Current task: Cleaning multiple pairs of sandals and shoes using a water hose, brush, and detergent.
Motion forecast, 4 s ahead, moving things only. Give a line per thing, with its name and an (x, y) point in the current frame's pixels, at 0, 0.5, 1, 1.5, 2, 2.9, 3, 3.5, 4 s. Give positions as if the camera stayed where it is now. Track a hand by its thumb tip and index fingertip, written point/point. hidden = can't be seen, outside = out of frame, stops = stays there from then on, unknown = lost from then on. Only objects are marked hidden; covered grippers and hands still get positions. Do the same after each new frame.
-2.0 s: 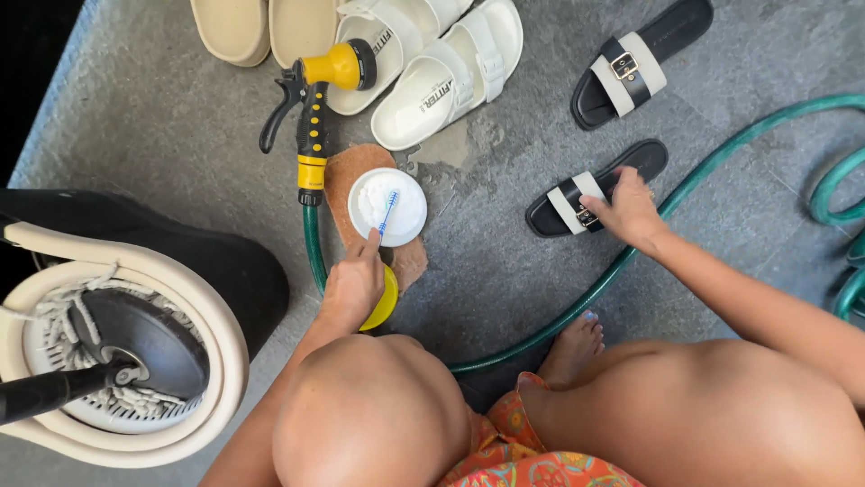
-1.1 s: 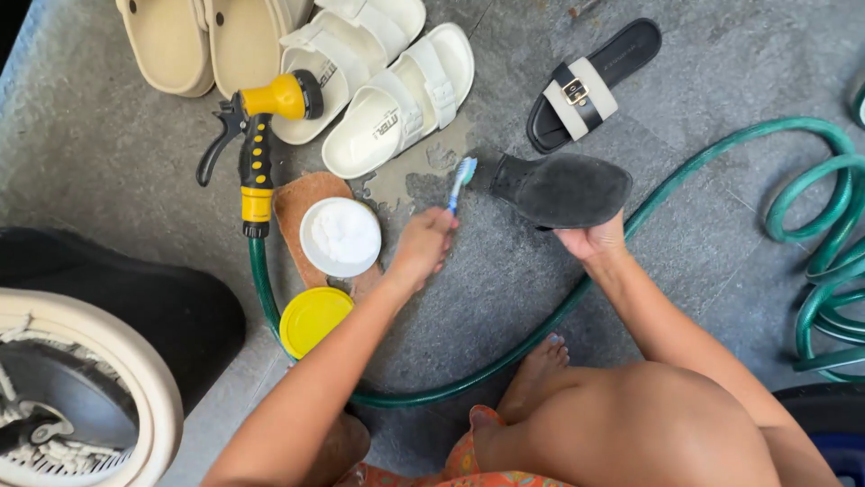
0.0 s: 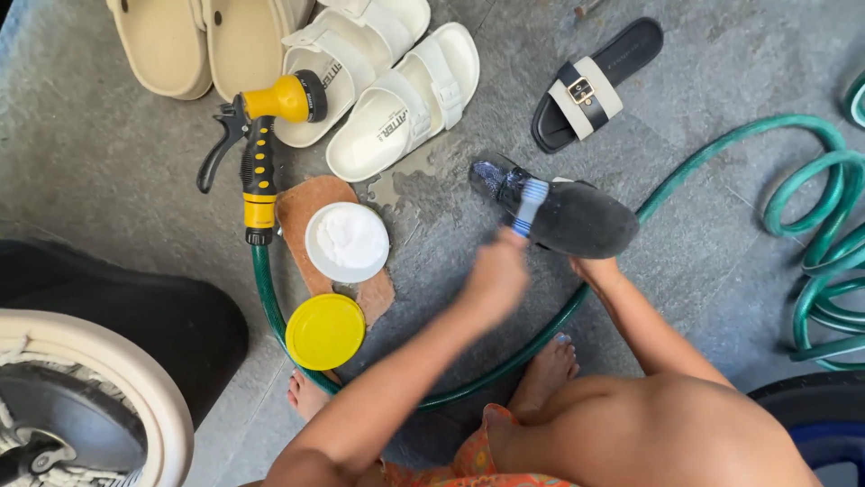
blue and white toothbrush: (526, 215) (548, 206) (579, 222) (551, 233) (488, 208) (477, 180) (464, 172) (463, 173) (471, 178)
black slide sandal with buckled cream strap: (560, 210) (548, 201) (532, 193) (545, 187) (550, 191) (552, 206) (553, 206) (543, 211) (556, 191)
left hand: (524, 246)/(521, 246) (542, 248)/(539, 244) (551, 253)/(545, 255) (539, 261)/(535, 264) (498, 238)/(493, 246) (464, 195)/(459, 206) (468, 199)/(461, 207) stops
right hand: (570, 215)/(568, 196) (556, 221)/(556, 206) (547, 207)/(541, 195) (545, 202)/(541, 191) (548, 207)/(548, 193) (557, 223)/(557, 206) (553, 226)/(554, 204) (541, 218)/(549, 195) (562, 211)/(560, 199)

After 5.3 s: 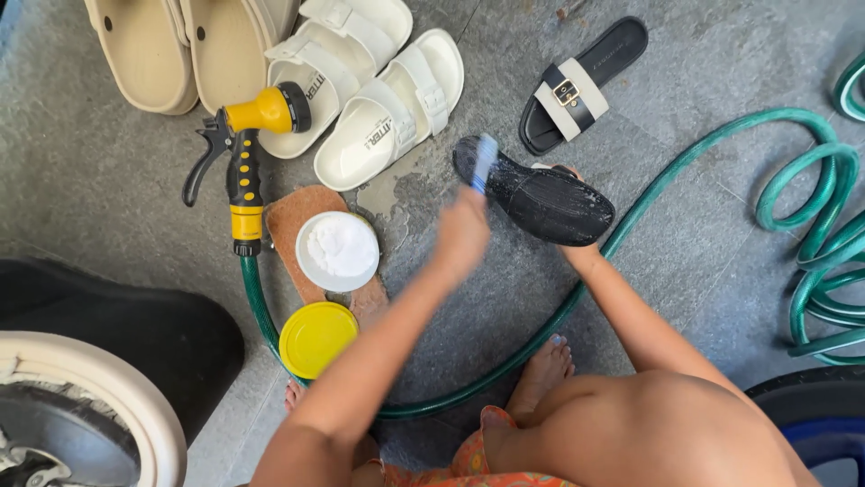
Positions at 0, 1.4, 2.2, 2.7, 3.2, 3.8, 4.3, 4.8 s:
blue and white toothbrush: (481, 172) (420, 182) (352, 252) (427, 210) (484, 159) (551, 186) (559, 179) (568, 204)
black slide sandal with buckled cream strap: (537, 196) (536, 205) (547, 222) stops
black slide sandal with buckled cream strap: (582, 87) (582, 87) (559, 78) (563, 150) (576, 179) (538, 148) (527, 148) (519, 150)
left hand: (471, 189)/(466, 199) (428, 206)/(427, 213) (377, 259)/(387, 269) (433, 227)/(441, 237) (487, 178)/(484, 190) (533, 204)/(523, 212) (531, 197)/(522, 205) (542, 213)/(529, 216)
right hand: (536, 198)/(544, 174) (539, 196)/(541, 165) (537, 100)/(571, 60) (610, 102)/(568, 113) (621, 155)/(575, 163) (592, 129)/(551, 136) (574, 126)/(553, 135) (560, 125)/(537, 134)

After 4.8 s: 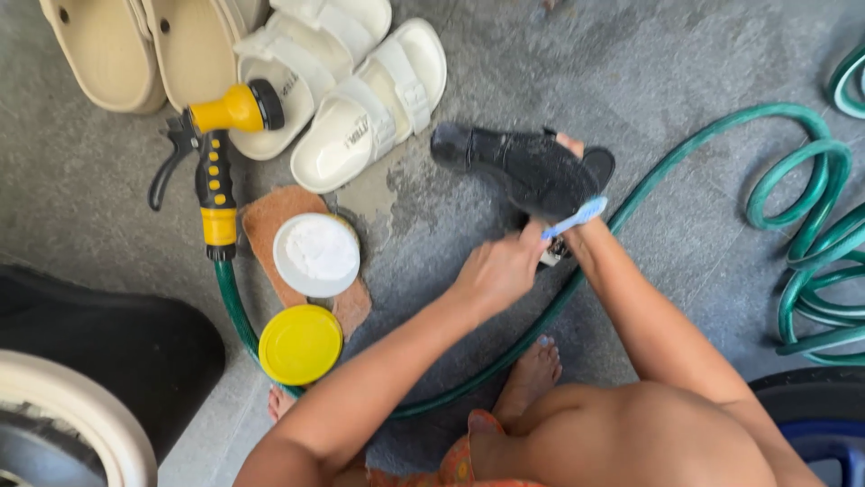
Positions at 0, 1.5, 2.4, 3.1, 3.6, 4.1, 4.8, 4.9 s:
blue and white toothbrush: (568, 223) (499, 175) (440, 154) (442, 173) (443, 152) (477, 166) (540, 195) (531, 206)
black slide sandal with buckled cream strap: (520, 168) (523, 175) (529, 169) (523, 193) (525, 185) (532, 173) (543, 156) (542, 163)
left hand: (540, 231)/(526, 232) (499, 206)/(496, 218) (448, 179)/(445, 192) (447, 187)/(444, 201) (452, 178)/(449, 193) (475, 192)/(469, 202) (508, 209)/(500, 217) (516, 225)/(506, 230)
right hand: (564, 137)/(539, 144) (572, 147)/(550, 154) (572, 146)/(546, 151) (554, 172)/(541, 166) (555, 165)/(544, 162) (579, 145)/(546, 150) (593, 132)/(562, 141) (594, 127)/(559, 132)

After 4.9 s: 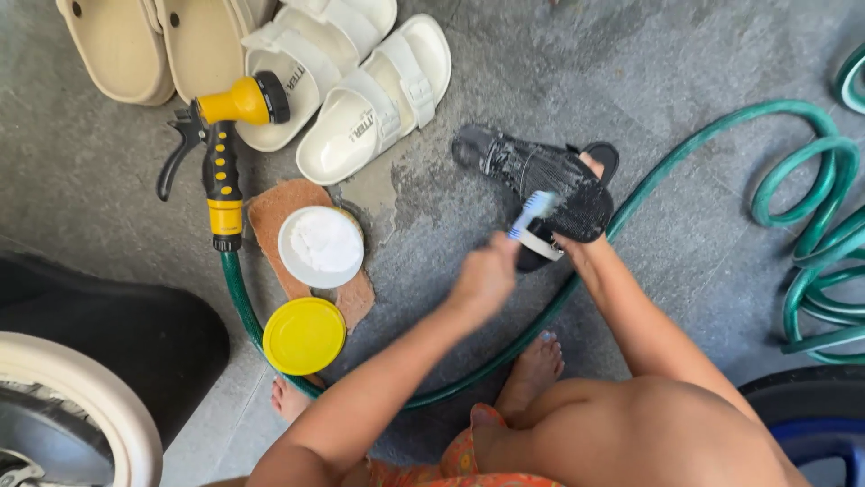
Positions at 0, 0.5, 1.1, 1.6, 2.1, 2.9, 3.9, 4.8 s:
blue and white toothbrush: (526, 218) (454, 295) stops
black slide sandal with buckled cream strap: (538, 180) (548, 213) (577, 172) (613, 143) (642, 115) (609, 112) (623, 112) (617, 110)
yellow and black spray nozzle on green hose: (222, 156) (222, 156) (243, 180) (369, 206) (414, 194) (478, 249) (525, 271) (522, 273)
round yellow lid: (304, 335) (304, 335) (304, 335) (313, 388) (314, 386) (333, 415) (408, 403) (408, 403)
left hand: (515, 239)/(505, 244) (361, 189)/(366, 180) (238, 181)/(270, 175) (369, 213)/(368, 219) (405, 209)/(396, 213) (435, 239)/(429, 231) (446, 251)/(439, 241) (447, 249)/(439, 239)
right hand: (588, 148)/(555, 152) (556, 135)/(550, 144) (594, 59)/(576, 82) (599, 56)/(586, 77) (622, 61)/(614, 65) (585, 51)/(574, 51) (590, 43)/(578, 48) (600, 38)/(588, 50)

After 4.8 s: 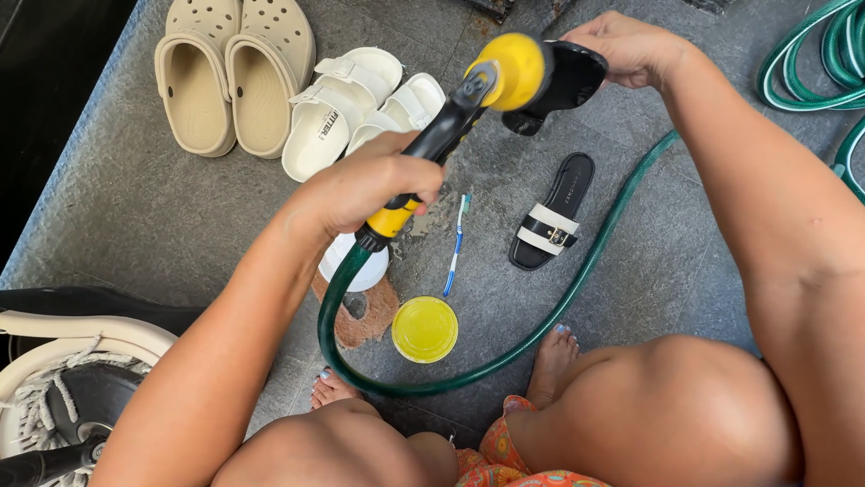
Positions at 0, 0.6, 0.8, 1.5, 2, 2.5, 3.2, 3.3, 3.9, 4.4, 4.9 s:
black slide sandal with buckled cream strap: (551, 212) (551, 212) (551, 212) (551, 212) (551, 212) (551, 212) (551, 212) (551, 212) (587, 216) (592, 133) (554, 139)
black slide sandal with buckled cream strap: (562, 81) (566, 84) (579, 96) (577, 95) (580, 100) (602, 105) (630, 52) (626, 56) stops
yellow and black spray nozzle on green hose: (441, 137) (438, 168) (454, 161) (455, 162) (458, 167) (485, 161) (444, 187) (443, 195) (413, 183) (410, 195) (438, 193)
left hand: (436, 191)/(433, 191) (429, 219)/(426, 215) (442, 213)/(436, 212) (446, 210)/(437, 210) (451, 211)/(446, 210) (470, 210)/(462, 209) (436, 228)/(442, 223) (430, 235)/(440, 227) (408, 219)/(412, 218) (408, 231)/(413, 229) (429, 243)/(430, 238)
right hand: (561, 42)/(558, 55) (575, 61)/(567, 56) (574, 66)/(569, 71) (578, 62)/(569, 75) (581, 62)/(565, 84) (577, 73)/(564, 96) (644, 12)/(649, 28) (642, 16)/(647, 21) (537, 265)/(560, 241) (594, 133)/(583, 120) (568, 112)/(543, 103)

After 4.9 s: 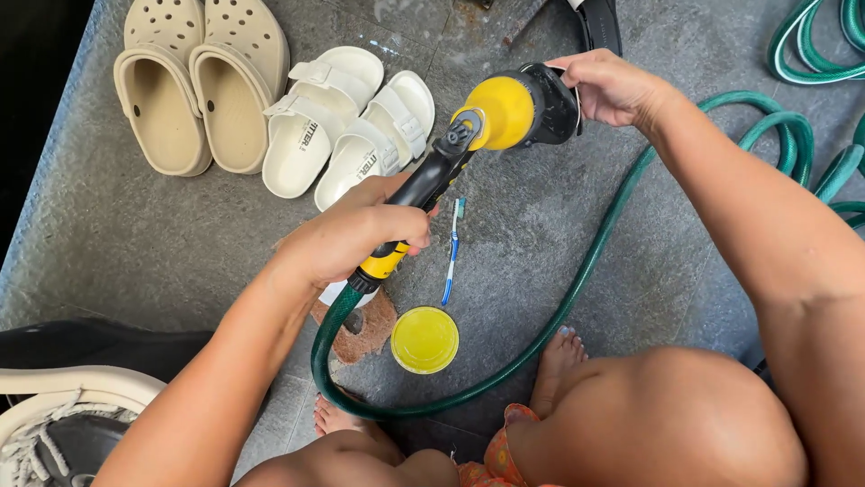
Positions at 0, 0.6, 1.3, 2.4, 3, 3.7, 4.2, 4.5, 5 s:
black slide sandal with buckled cream strap: (551, 106) (555, 93) (561, 104) (528, 125) (523, 98) (514, 104) (524, 123) (532, 137) (530, 113)
yellow and black spray nozzle on green hose: (430, 177) (455, 192) (424, 194) (396, 182) (418, 206) (428, 216) (397, 180) (414, 170) (410, 196)
left hand: (424, 232)/(426, 227) (444, 245)/(439, 243) (416, 238)/(421, 233) (386, 224)/(398, 220) (413, 247)/(416, 244) (425, 256)/(420, 254) (386, 229)/(401, 222) (403, 226)/(417, 220) (404, 238)/(408, 235)
right hand: (567, 78)/(539, 70) (557, 85)/(527, 80) (567, 71)/(550, 75) (498, 118)/(537, 95) (517, 54)/(512, 74) (509, 54)/(499, 74) (537, 86)/(518, 104) (560, 90)/(529, 102) (575, 79)/(547, 91)

